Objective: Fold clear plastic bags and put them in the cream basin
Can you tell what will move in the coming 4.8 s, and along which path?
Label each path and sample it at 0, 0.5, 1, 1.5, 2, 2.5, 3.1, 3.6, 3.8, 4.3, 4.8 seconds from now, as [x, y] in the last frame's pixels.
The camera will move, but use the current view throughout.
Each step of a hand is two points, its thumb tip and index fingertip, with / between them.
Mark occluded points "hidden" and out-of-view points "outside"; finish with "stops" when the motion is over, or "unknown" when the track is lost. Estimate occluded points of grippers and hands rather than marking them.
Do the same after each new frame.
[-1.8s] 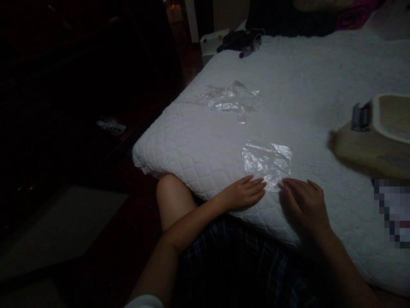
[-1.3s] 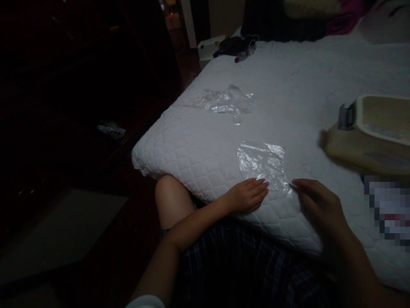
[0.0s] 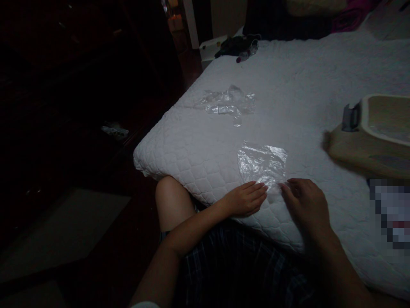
clear plastic bag: [263, 166] [262, 165] [262, 166] [262, 166] [262, 166] [260, 167] [261, 169] [266, 173] stops
left hand: [260, 206]/[265, 196] [259, 205]/[266, 195] [258, 206]/[267, 196] [254, 207]/[264, 205] [258, 203]/[260, 192] [256, 205]/[260, 196] [250, 194]/[248, 190] [248, 189]/[249, 182] [240, 161]/[240, 162] [240, 152]/[241, 154] [242, 155]/[242, 153]
right hand: [282, 186]/[285, 183] [276, 188]/[275, 186] [275, 189]/[270, 183] [273, 190]/[270, 183] [275, 191]/[272, 186] [276, 191]/[275, 185] [279, 192]/[277, 188] unknown

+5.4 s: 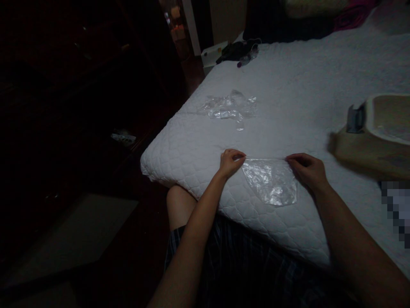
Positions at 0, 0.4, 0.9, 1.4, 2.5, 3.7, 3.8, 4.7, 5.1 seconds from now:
clear plastic bag: [271, 180] [271, 180] [271, 181] [271, 181] [262, 184] [272, 181] stops
left hand: [243, 158]/[245, 155] [241, 159]/[246, 158] [241, 159]/[246, 162] [247, 169]/[247, 167] [253, 174]/[251, 165] [249, 171]/[250, 165] [249, 171]/[249, 166] [248, 168]/[247, 167] [247, 167]/[248, 161]
right hand: [287, 160]/[288, 159] [288, 163]/[287, 162] [289, 166]/[285, 165] [290, 166]/[285, 164] [253, 175]/[249, 166] [299, 164]/[298, 165] [297, 165]/[296, 167] [289, 161]/[290, 164] [286, 166]/[288, 167]

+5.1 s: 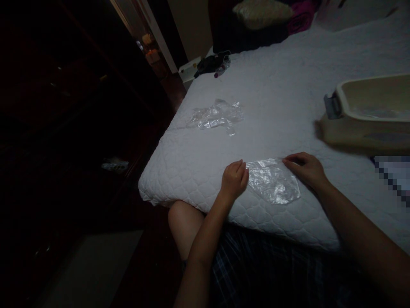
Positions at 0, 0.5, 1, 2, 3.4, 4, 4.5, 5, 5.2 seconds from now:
left hand: [247, 171]/[247, 164] [237, 167]/[237, 181] [243, 171]/[243, 179] [245, 177]/[244, 173] stops
right hand: [284, 161]/[285, 161] [283, 162]/[286, 154] [287, 168]/[288, 170] [285, 171]/[286, 169] [287, 167]/[288, 163] [294, 174]/[295, 173] [297, 182]/[292, 182] [262, 193]/[258, 175] [249, 203]/[247, 181]

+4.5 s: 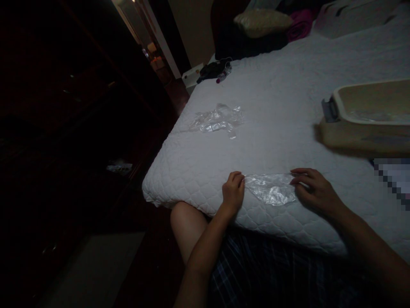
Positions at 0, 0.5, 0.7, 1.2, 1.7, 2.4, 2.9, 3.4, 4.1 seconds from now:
left hand: [242, 180]/[245, 177] [242, 181]/[247, 178] [243, 180]/[246, 177] [242, 195]/[249, 184] [244, 194]/[251, 187] [246, 194]/[254, 185] [246, 193]/[253, 185] [247, 194]/[253, 185] [249, 195]/[254, 187]
right hand: [296, 185]/[292, 184] [261, 194]/[258, 177] [249, 205]/[247, 183] [251, 205]/[249, 183] [273, 186]/[270, 173] [279, 183]/[281, 168] [293, 187]/[295, 171] [272, 188]/[273, 171] [239, 202]/[236, 178]

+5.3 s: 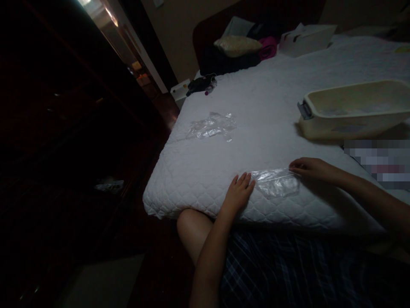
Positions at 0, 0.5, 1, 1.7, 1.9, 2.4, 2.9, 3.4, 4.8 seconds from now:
left hand: [248, 190]/[254, 182] [249, 189]/[255, 181] [242, 175]/[243, 173] [254, 171]/[250, 176] [254, 174]/[248, 178] [251, 173]/[246, 176] [254, 178]/[247, 178] [256, 182]/[251, 179] [253, 182]/[255, 181]
right hand: [289, 169]/[289, 170] [289, 176]/[293, 177] [286, 173]/[289, 172] [287, 170]/[288, 171] [286, 170]/[287, 172] [292, 178]/[285, 171] [287, 176]/[282, 172] [285, 178]/[285, 173] [283, 187]/[278, 184]

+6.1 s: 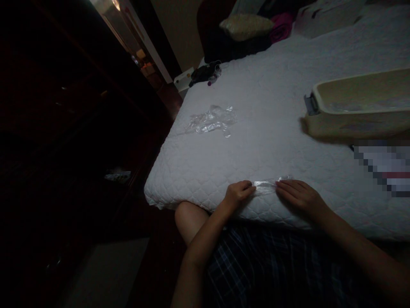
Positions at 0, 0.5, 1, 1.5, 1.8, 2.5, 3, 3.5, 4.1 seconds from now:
left hand: [253, 190]/[253, 189] [254, 204]/[255, 195] [262, 209]/[261, 191] [262, 209]/[262, 191] [261, 209]/[261, 190] [261, 210]/[259, 191] [261, 209]/[259, 190] [261, 210]/[259, 191] [262, 206]/[257, 189]
right hand: [286, 192]/[276, 192] [283, 195]/[275, 191] [282, 192]/[277, 187] [261, 197]/[255, 184] [256, 202]/[254, 182] [296, 192]/[294, 173] [263, 203]/[257, 185] [270, 203]/[263, 185] [291, 188]/[290, 170]

